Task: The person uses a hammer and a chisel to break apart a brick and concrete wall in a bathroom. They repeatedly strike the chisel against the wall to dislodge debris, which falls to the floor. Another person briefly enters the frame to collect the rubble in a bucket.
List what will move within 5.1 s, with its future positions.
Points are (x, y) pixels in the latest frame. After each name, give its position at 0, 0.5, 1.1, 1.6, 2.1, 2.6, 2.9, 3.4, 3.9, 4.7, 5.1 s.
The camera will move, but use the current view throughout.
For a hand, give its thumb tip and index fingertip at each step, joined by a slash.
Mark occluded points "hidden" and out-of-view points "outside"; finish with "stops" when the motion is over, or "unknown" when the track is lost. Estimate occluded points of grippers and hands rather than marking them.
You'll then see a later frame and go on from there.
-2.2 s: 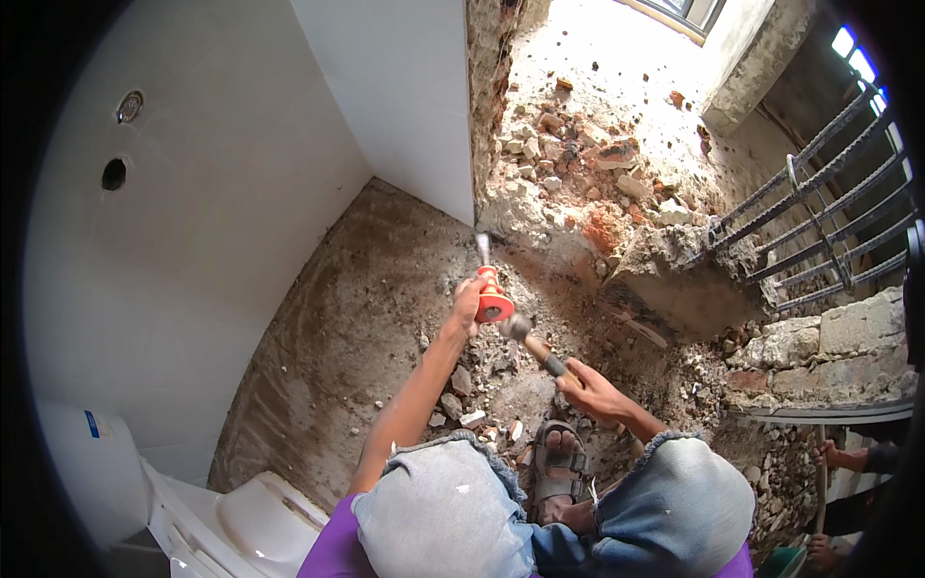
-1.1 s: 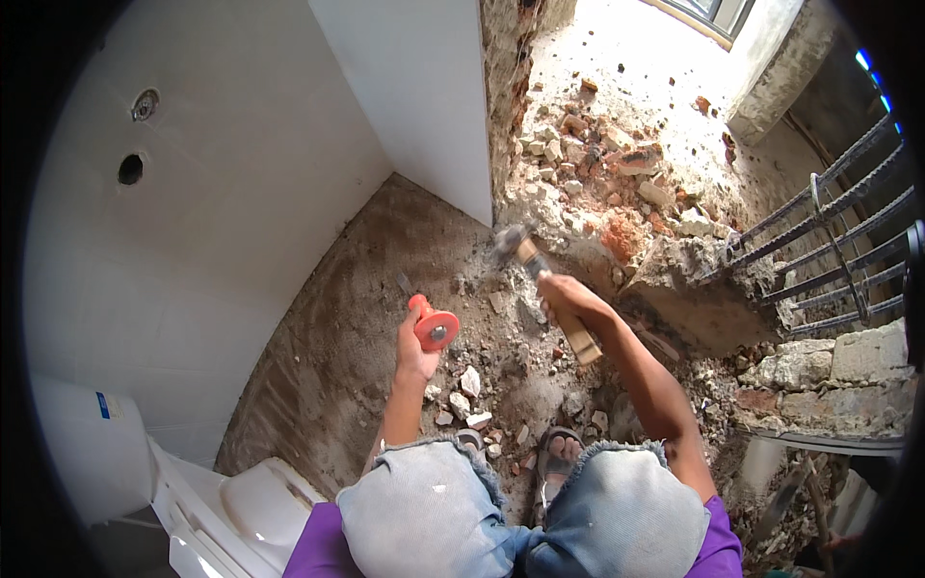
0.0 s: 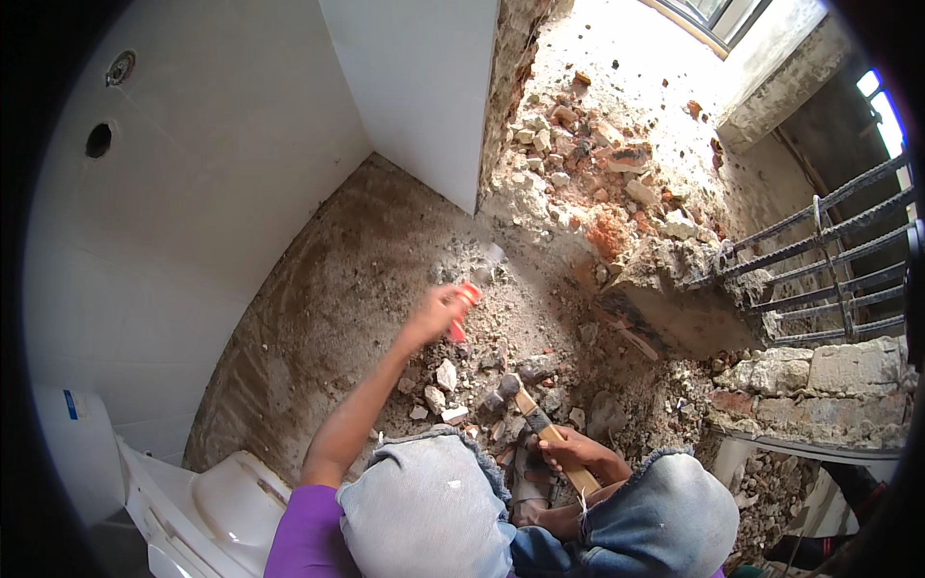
hammer with wooden handle: (538, 420) (537, 423) (538, 423) (542, 417) (602, 443) (513, 356) (542, 286) (563, 279) (551, 272) (553, 282) (580, 243)
chisel with orange-red grip: (471, 292) (535, 343) (450, 298) (434, 283) (522, 349) (278, 350) stops
left hand: (466, 303)/(469, 299) (532, 347)/(530, 349) (451, 309)/(450, 289) (432, 288)/(433, 274) (517, 349)/(529, 339) (285, 357)/(269, 341) stops
right hand: (543, 443)/(538, 443) (537, 447)/(543, 447) (539, 444)/(538, 447) (555, 439)/(558, 456) (609, 471)/(625, 463) (545, 350)/(554, 330) (575, 304)/(593, 288) (595, 281)/(606, 265) (582, 280)/(600, 273) (593, 292)/(612, 275) (605, 253)/(622, 235)

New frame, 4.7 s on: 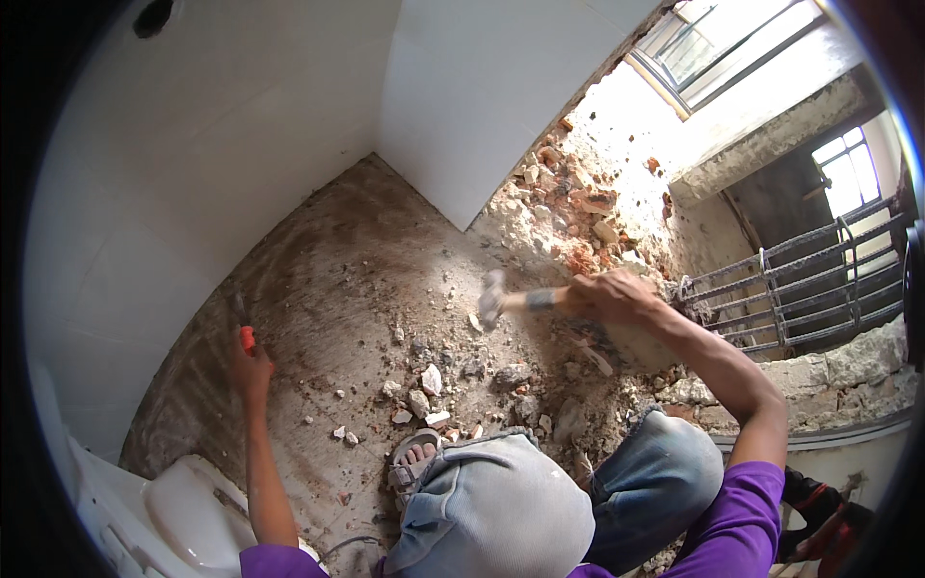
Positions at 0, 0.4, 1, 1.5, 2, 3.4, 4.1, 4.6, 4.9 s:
hammer with wooden handle: (539, 299) (564, 269) (595, 231) (580, 260) (569, 269) (536, 341) (595, 228) (508, 375) (531, 420)
right hand: (574, 310)/(590, 297) (586, 278)/(599, 265) (616, 246)/(637, 248) (603, 268)/(621, 260) (598, 280)/(601, 271) (571, 321)/(567, 307) (614, 235)/(633, 239) (554, 364)/(561, 350) (572, 428)/(580, 411)

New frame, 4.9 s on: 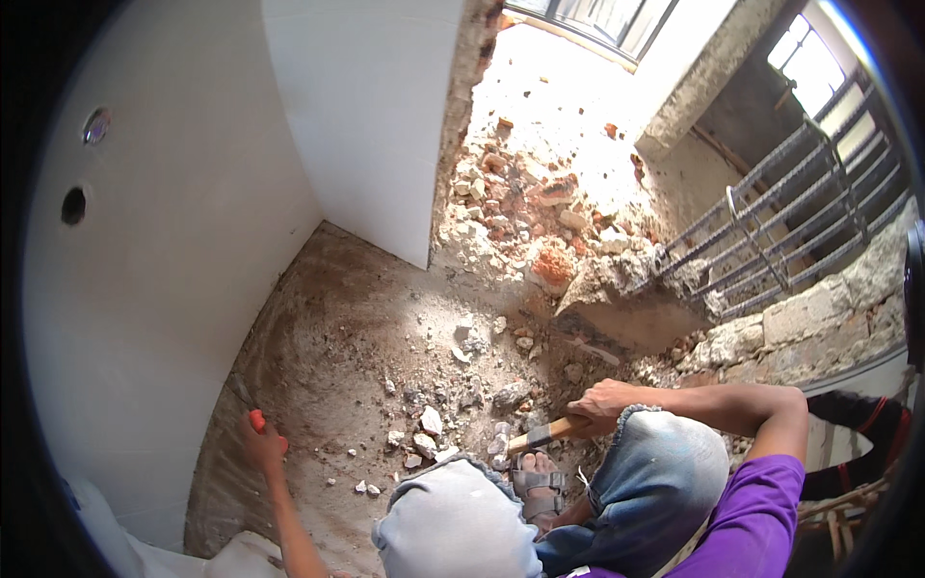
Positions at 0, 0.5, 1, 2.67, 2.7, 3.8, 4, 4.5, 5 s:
hammer with wooden handle: (538, 436) (513, 471) (538, 456) (562, 276) (565, 260) (570, 269) (535, 366) (536, 340) (545, 335)
chisel with orange-red grip: (257, 419) (280, 390) (495, 397) (283, 386) stops
left hand: (264, 425)/(246, 414) (288, 398)/(274, 383) (496, 397)/(496, 379) (287, 392)/(272, 375) stops
right hand: (581, 435)/(587, 414) (572, 501)/(578, 492) (581, 473)/(590, 469) (589, 292)/(600, 272) (591, 271)/(607, 253) (602, 267)/(611, 248) (586, 348)/(573, 329) (592, 332)/(585, 319) (595, 321)/(599, 311)

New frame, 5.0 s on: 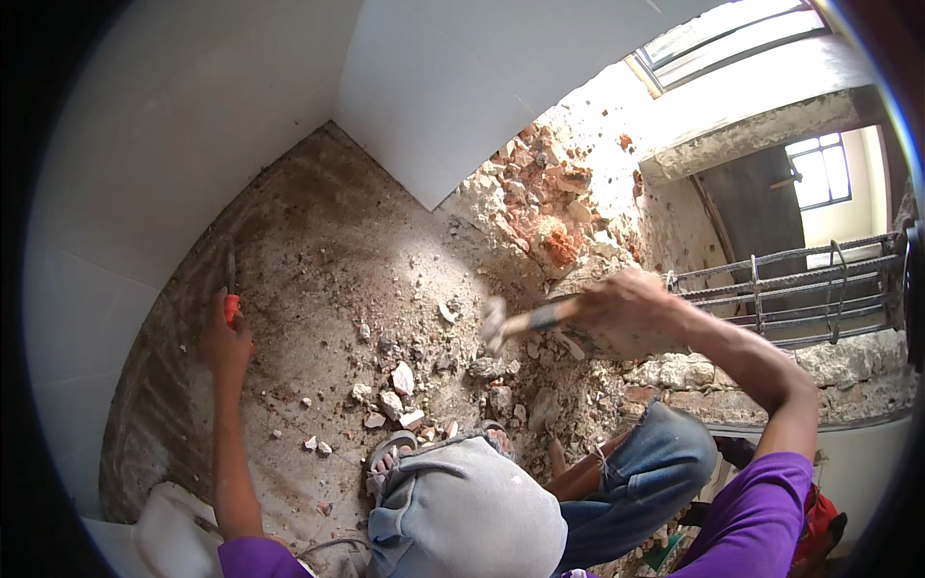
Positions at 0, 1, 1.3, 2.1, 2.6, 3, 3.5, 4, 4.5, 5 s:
hammer with wooden handle: (542, 316) (557, 306) (583, 261) (541, 297) (576, 270) (588, 258) (531, 339) (485, 390) (478, 367) (548, 261)
right hand: (597, 318)/(600, 310) (606, 305)/(607, 293) (604, 286)/(595, 267) (593, 308)/(602, 289) (620, 273)/(624, 266) (617, 270)/(631, 257) (563, 327)/(560, 308) (531, 374)/(519, 340) (531, 350)/(531, 319) (606, 276)/(612, 279)

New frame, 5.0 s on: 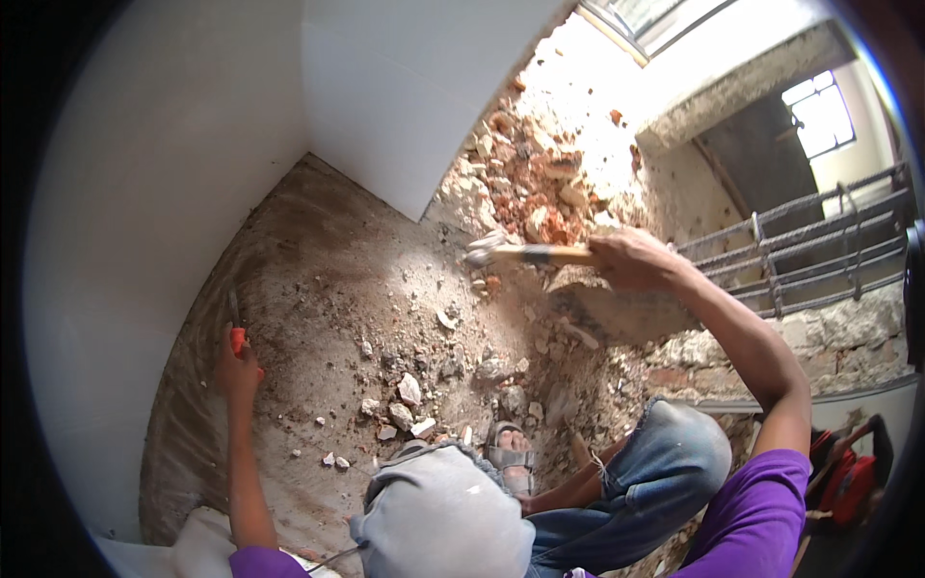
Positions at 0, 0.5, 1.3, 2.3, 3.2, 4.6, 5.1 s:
hammer with wooden handle: (536, 254) (484, 374) (492, 382) hidden hidden (526, 303) (580, 496)
chisel with orange-red grip: (237, 338) (275, 402) (388, 402) hidden (644, 489) (575, 522) (588, 516)
left hand: (243, 344)/(226, 322) (282, 405)/(263, 382) (391, 406)/(398, 398) (603, 473)/(591, 466) (607, 488)/(612, 480) (584, 506)/(580, 508) (591, 502)/(586, 503)
right hand: (599, 260)/(607, 263) (526, 403)/(523, 408) (528, 418)/(523, 416) unknown

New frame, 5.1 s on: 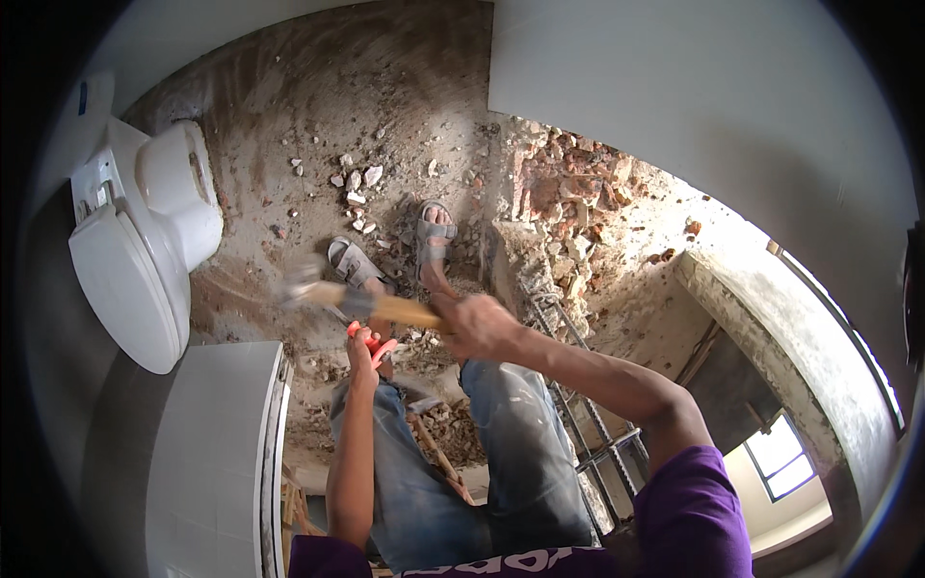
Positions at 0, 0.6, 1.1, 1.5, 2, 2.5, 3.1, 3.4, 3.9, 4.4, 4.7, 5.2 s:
hammer with wooden handle: (358, 302) (492, 261) (441, 235) (506, 222) (436, 202) (295, 298) (518, 212) (247, 306) (502, 223) (232, 305) (530, 221) (261, 314)
chisel with orange-red grip: (357, 331) (351, 327) (344, 318) (346, 324) (347, 318) (355, 330) (347, 325) (358, 332) (349, 322) (356, 316) stops
right hand: (447, 326)/(437, 307) (544, 305)/(539, 294) (503, 249)/(485, 230) (556, 298)/(549, 296) (508, 225)/(495, 208) (415, 322)/(387, 287) (557, 274)/(553, 271) (383, 315)/(362, 276) (545, 264)/(539, 255) (360, 277)/(338, 250) (573, 256)/(571, 244) (387, 329)/(376, 312)

